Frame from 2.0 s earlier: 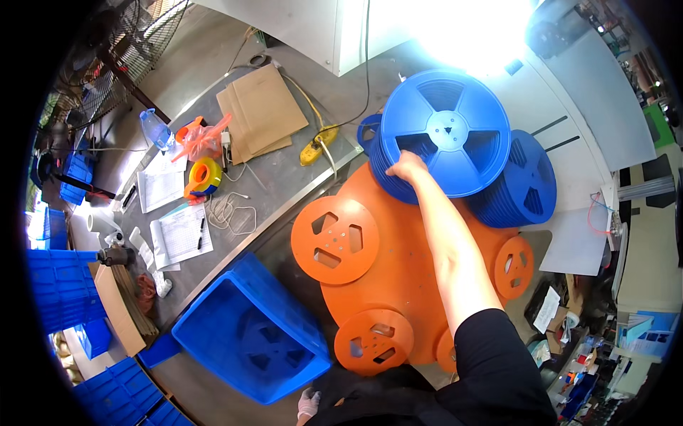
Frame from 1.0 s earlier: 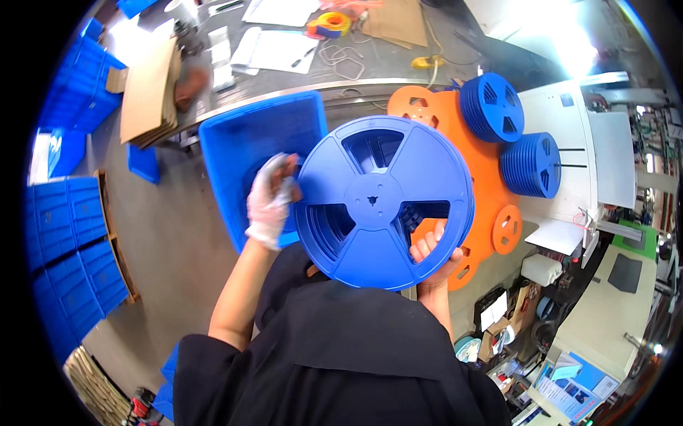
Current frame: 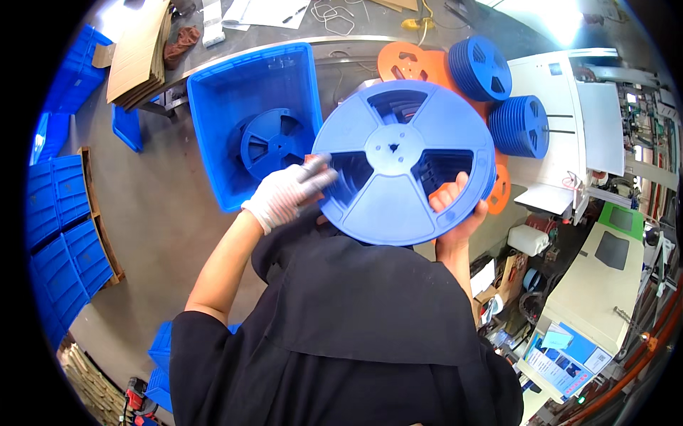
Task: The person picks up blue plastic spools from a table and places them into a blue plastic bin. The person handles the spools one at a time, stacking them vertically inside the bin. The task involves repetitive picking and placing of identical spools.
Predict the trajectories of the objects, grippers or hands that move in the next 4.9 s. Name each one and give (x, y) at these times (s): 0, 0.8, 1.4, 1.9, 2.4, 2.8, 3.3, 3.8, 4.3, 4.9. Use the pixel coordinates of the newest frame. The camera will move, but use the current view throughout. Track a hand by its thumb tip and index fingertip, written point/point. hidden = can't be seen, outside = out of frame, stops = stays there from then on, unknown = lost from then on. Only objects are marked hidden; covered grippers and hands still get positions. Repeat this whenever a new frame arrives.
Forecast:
stack of blue plastic spools: (408, 166) (391, 175) (385, 176) (387, 182) (398, 173) (389, 165) (386, 168) (395, 168) (391, 168) (394, 178)
blue plastic spool: (399, 158) (359, 158) (255, 128) (264, 128) (344, 149) (356, 160) (359, 168) (365, 168) (361, 166) (351, 159)
brown wiping cloth: (314, 176) (262, 198) (230, 214) (229, 209) (257, 200) (261, 134) (342, 148) (346, 131) (292, 162) (256, 205)
left hand: (313, 196)/(332, 175) (282, 203)/(295, 191) (224, 186)/(229, 179) (227, 181)/(233, 175) (274, 177)/(282, 179) (267, 130)/(264, 119) (354, 176)/(365, 147) (351, 156)/(363, 134) (293, 159)/(292, 151) (266, 177)/(283, 167)
right hand: (484, 202)/(465, 192) (451, 152)/(426, 145) (445, 191)/(429, 183) (443, 199)/(429, 188) (435, 204)/(424, 171) (432, 218)/(426, 178) (430, 217)/(421, 175) (432, 218)/(423, 174) (434, 223)/(427, 184) (442, 218)/(430, 175)

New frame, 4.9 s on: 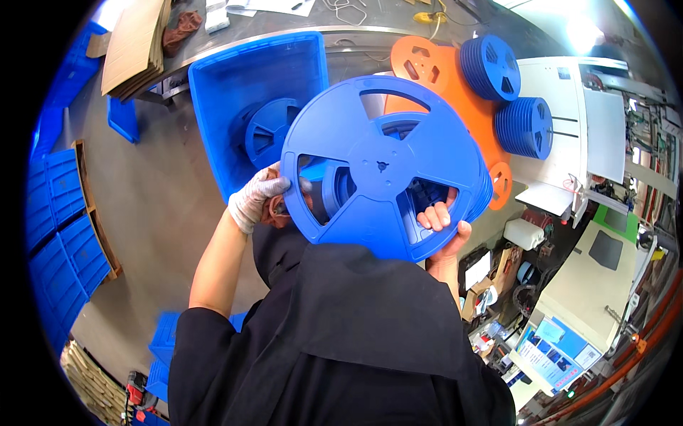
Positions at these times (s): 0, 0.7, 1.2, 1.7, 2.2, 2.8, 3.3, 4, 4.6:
stack of blue plastic spools: (416, 183) (403, 189) (408, 170) (398, 165) (404, 172) (419, 182) (410, 184) (421, 178) (403, 169)
blue plastic spool: (382, 167) (253, 131) (280, 134) (280, 134) (280, 134) (280, 134) hidden hidden hidden
blue plastic spool: hidden (398, 183) (402, 168) (389, 164) (392, 167) (383, 149) (284, 127) (284, 133) (284, 133)
blue plastic spool: hidden hidden hidden hidden hidden (409, 176) (400, 177) (413, 172) (397, 166)
brown wiping cloth: (276, 209) (239, 173) (271, 150) (378, 114) (314, 154) (305, 207) (262, 208) (293, 171) (380, 141)
left hand: (288, 181)/(303, 167) (243, 148)/(243, 145) (270, 139)/(265, 127) (384, 164)/(395, 132) (313, 156)/(318, 136) (309, 193)/(316, 180) (247, 178)/(256, 172) (289, 151)/(287, 140) (414, 193)/(438, 178)
right hand: (462, 225)/(451, 182) (449, 206)/(442, 195) (488, 230)/(468, 225) (469, 221)/(448, 218) (471, 217)/(453, 215) (480, 170)/(452, 159) (455, 189)/(438, 181) (472, 228)/(460, 222) (459, 232)/(443, 226)

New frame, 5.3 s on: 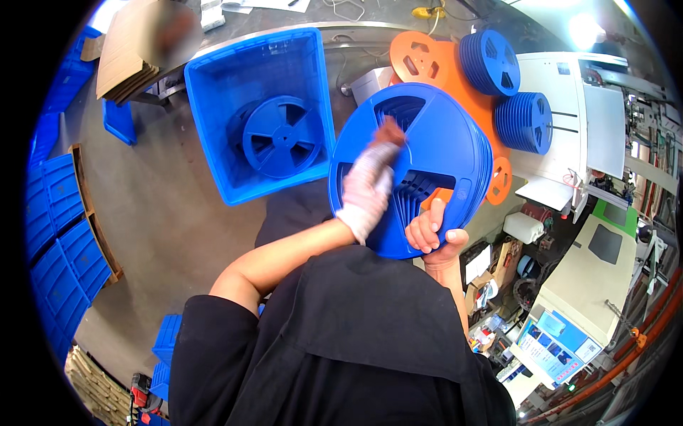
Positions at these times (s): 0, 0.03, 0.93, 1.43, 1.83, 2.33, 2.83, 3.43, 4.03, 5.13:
stack of blue plastic spools: (412, 170) (411, 171) (418, 173) (426, 172) (422, 185) (420, 182) (430, 171) (398, 161) (402, 169) (430, 190)
blue plastic spool: (403, 168) (401, 168) (405, 167) (407, 155) (307, 117) (276, 135) (278, 134) (278, 134) (278, 134) hidden
blue plastic spool: hidden hidden hidden hidden (416, 176) (412, 174) (420, 168) (392, 157) (390, 162) (319, 133)
brown wiping cloth: (388, 134) (402, 141) (334, 153) (290, 176) (269, 207) (267, 189) (283, 170) (376, 137) hidden (268, 212)
left hand: (388, 168)/(390, 146) (391, 170)/(396, 150) (338, 156)/(341, 151) (327, 201)/(343, 185) (263, 177)/(272, 168) (267, 168)/(271, 164) (282, 157)/(276, 142) (362, 136)/(383, 119) (338, 134)/(341, 112) (266, 178)/(275, 170)
right hand: (454, 234)/(439, 226) (454, 234)/(439, 227) (469, 233)/(456, 226) (492, 173)/(461, 155) (469, 178)/(450, 169) (458, 190)/(444, 179) (487, 224)/(469, 220) (486, 220)/(461, 222) (470, 223)/(451, 220) (477, 185)/(460, 177)

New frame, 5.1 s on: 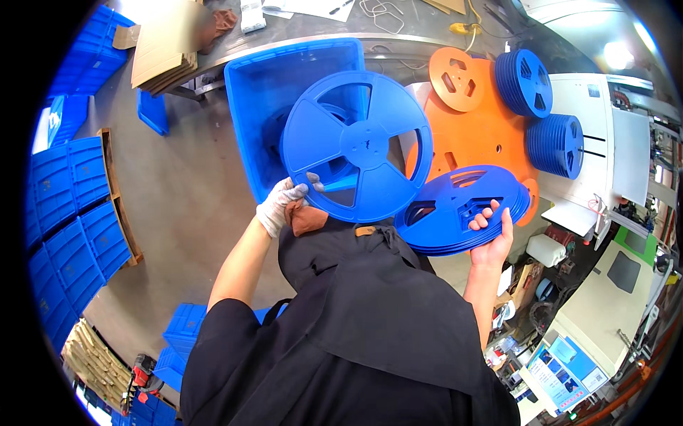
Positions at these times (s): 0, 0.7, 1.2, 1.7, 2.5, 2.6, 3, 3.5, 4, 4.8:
stack of blue plastic spools: (463, 211) (459, 199) (454, 181) (434, 187) (462, 170) (424, 166) (354, 168) (342, 175) (308, 166) (320, 143)
blue plastic spool: (361, 145) (321, 141) (322, 146) (322, 146) (322, 146) (322, 146) hidden hidden hidden hidden
blue plastic spool: hidden hidden hidden hidden hidden (469, 169) (488, 154) (451, 163) (444, 163) (444, 163)
blue plastic spool: hidden hidden hidden hidden hidden (490, 174) (480, 152) (445, 166) stops
brown wiping cloth: (305, 217) (313, 184) (337, 150) (360, 176) (402, 223) (390, 226) (367, 218) (343, 210) (323, 203) (273, 173)
left hand: (306, 185)/(315, 177) (309, 165)/(302, 155) (329, 133)/(324, 115) (413, 128)/(419, 106) (438, 188)/(418, 151) (417, 178)/(409, 151) (353, 195)/(372, 177) (324, 194)/(353, 180) (282, 178)/(302, 172) (273, 151)/(275, 155)
right hand: (508, 210)/(493, 200) (512, 225)/(488, 210) (534, 246)/(513, 233) (515, 232)/(481, 223) (497, 226)/(462, 200) (500, 211)/(470, 194) (471, 175)/(470, 174) (416, 191)/(429, 177) (384, 172)/(387, 166) (359, 169)/(368, 167)

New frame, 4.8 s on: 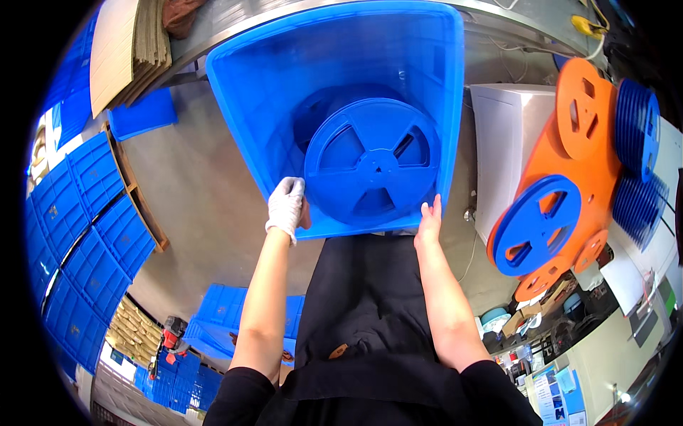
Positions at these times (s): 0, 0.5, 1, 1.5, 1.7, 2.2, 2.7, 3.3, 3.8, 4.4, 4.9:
stack of blue plastic spools: (372, 163) (377, 166) (379, 169) (376, 178) (373, 176) (358, 173) (369, 169) (367, 184) (351, 180) (348, 190) (383, 157)
brown wiping cloth: (304, 214) (296, 157) hidden hidden hidden (290, 135) (292, 137) (291, 133) hidden hidden (311, 192)
left hand: (303, 181)/(307, 184) (298, 134)/(299, 132) (354, 88)/(354, 85) (359, 92)/(356, 89) (352, 94)/(349, 91) (296, 116)/(298, 107) (299, 114)/(300, 111) (302, 118)/(298, 112) (300, 123)/(304, 118) (272, 162)/(264, 161) (301, 169)/(295, 169)
right hand: (424, 202)/(435, 194) (426, 187)/(431, 190) (431, 193)/(418, 186) unknown

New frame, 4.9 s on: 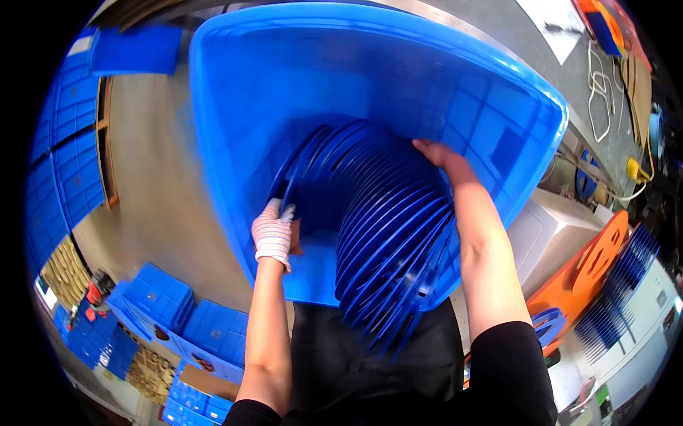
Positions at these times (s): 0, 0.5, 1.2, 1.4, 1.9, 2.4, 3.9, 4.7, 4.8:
stack of blue plastic spools: (386, 218) (414, 223) (368, 198) (368, 199) (347, 187) stops
blue plastic spool: (546, 326) (546, 326) (546, 326) (546, 326) (546, 326) (537, 316) (543, 362) (485, 388) (505, 386)
blue plastic spool: hidden hidden hidden hidden (515, 331) (515, 331) (544, 394) outside outside
brown wiping cloth: (295, 237) (293, 257) (292, 286) (285, 300) (317, 348) (298, 344) outside outside outside
left hand: (292, 204)/(284, 200) (297, 217)/(292, 211) (319, 248)/(306, 234) (316, 261)/(305, 244) (318, 333)/(312, 317) (290, 352)/(296, 334) outside/(399, 409) outside outside
right hand: (410, 139)/(416, 133) (410, 127)/(414, 140) (425, 115)/(428, 103) (454, 209)/(464, 183) (451, 357)/(477, 344) (507, 330)/(522, 332) (529, 415)/(529, 409) outside outside

